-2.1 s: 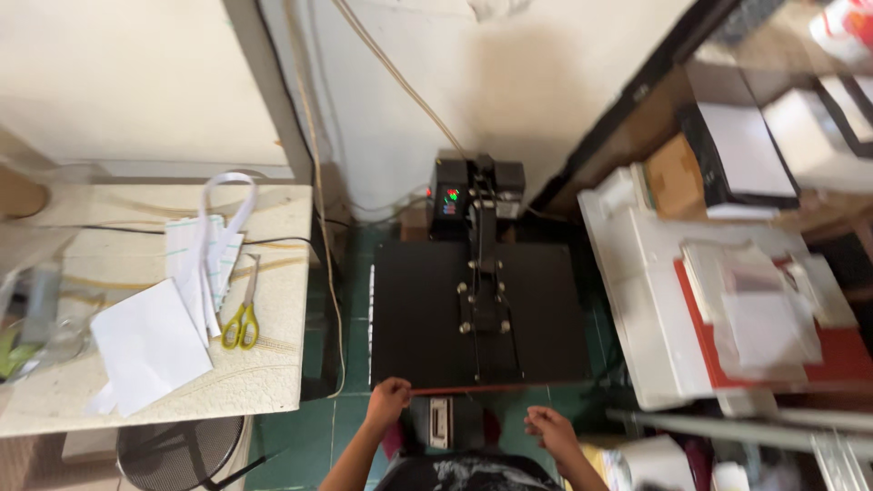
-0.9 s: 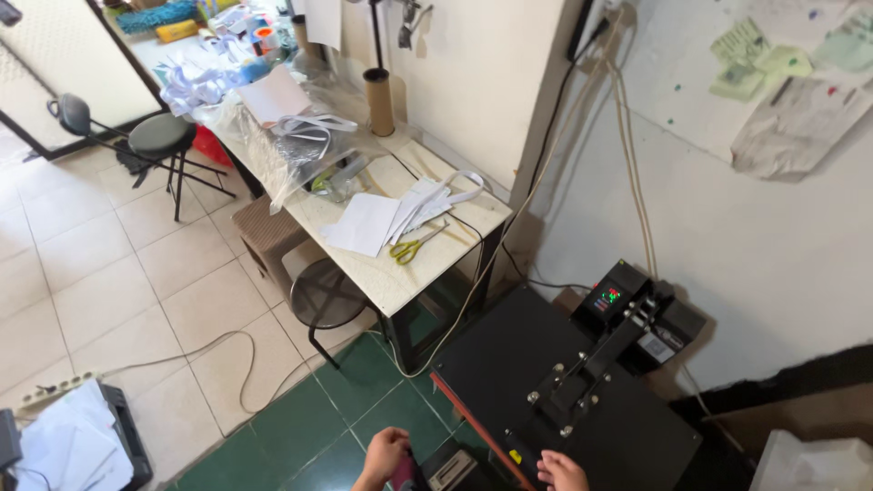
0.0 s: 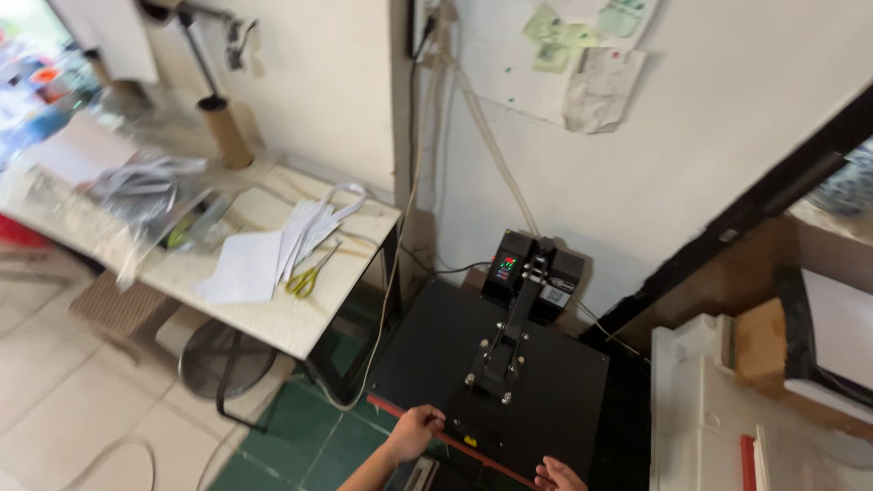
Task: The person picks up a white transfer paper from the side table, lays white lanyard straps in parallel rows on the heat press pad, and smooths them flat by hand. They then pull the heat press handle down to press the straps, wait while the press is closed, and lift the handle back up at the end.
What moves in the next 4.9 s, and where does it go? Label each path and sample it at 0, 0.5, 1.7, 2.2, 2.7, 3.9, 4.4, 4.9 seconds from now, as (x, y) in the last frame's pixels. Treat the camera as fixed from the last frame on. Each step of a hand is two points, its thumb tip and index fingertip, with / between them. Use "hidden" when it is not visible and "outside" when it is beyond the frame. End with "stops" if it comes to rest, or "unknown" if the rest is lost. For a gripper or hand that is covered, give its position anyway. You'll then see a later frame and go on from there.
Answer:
left hand: (439, 423)/(441, 421) (412, 428)/(419, 433) (377, 426)/(439, 423) unknown
right hand: (546, 452)/(541, 451) (514, 475)/(512, 476) outside outside outside (487, 436)/(469, 421) (541, 471)/(505, 449) outside

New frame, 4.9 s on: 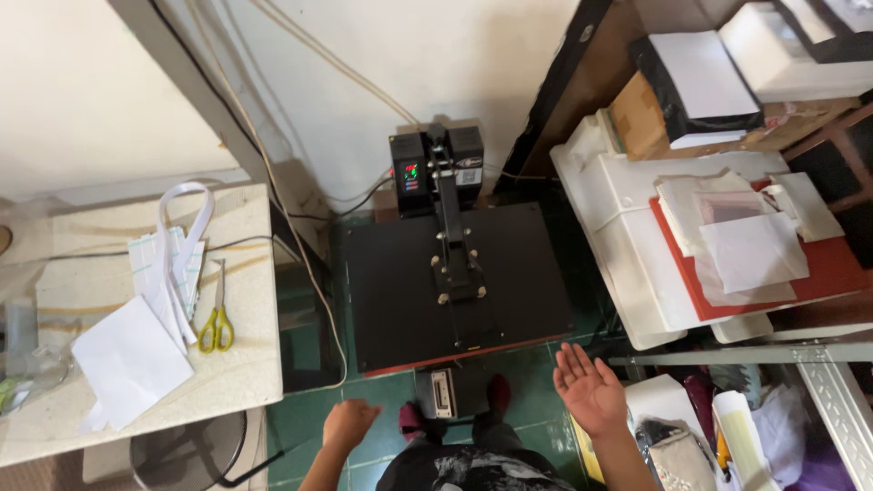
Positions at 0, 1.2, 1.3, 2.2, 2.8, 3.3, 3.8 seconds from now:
left hand: (379, 406)/(371, 413) (416, 373)/(413, 367) (433, 362)/(430, 356) (440, 392)/(437, 387) (451, 390)/(448, 386) (448, 358)/(444, 354) (423, 357)/(424, 357)
right hand: (597, 359)/(576, 345) (507, 369)/(498, 367) (511, 365)/(503, 364) (534, 330)/(524, 330) (522, 326)/(513, 328) (538, 332)/(531, 331) (528, 325)/(521, 324)

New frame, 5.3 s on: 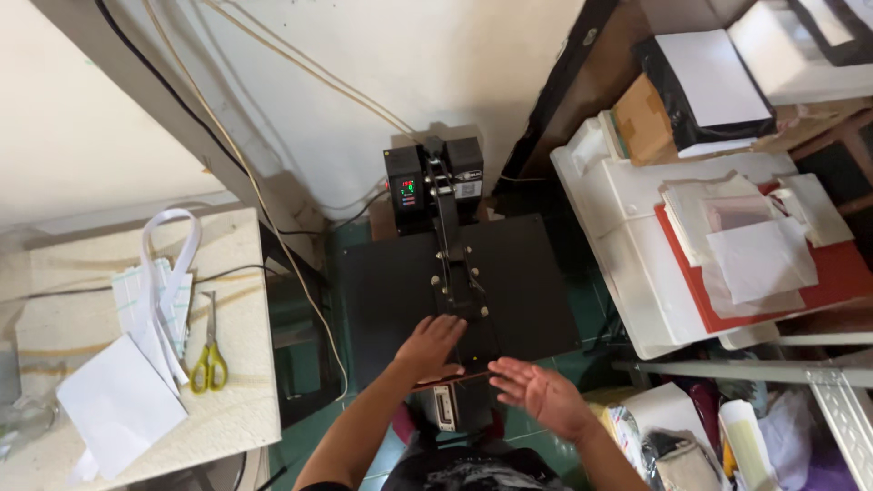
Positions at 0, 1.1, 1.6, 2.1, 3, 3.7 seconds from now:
black heat press handle and upper plate: (458, 286) (453, 322) (446, 297) (448, 282) (451, 216) (481, 170)
left hand: (467, 377)/(470, 323) (488, 394)/(484, 402) (487, 370)/(482, 374) (504, 347)/(492, 334) (529, 239)/(511, 203) (501, 413)/(487, 391)
right hand: (537, 366)/(504, 361) (485, 322)/(483, 352) (478, 295)/(473, 330) (511, 328)/(496, 340) (527, 386)/(521, 400) (558, 400)/(560, 412)

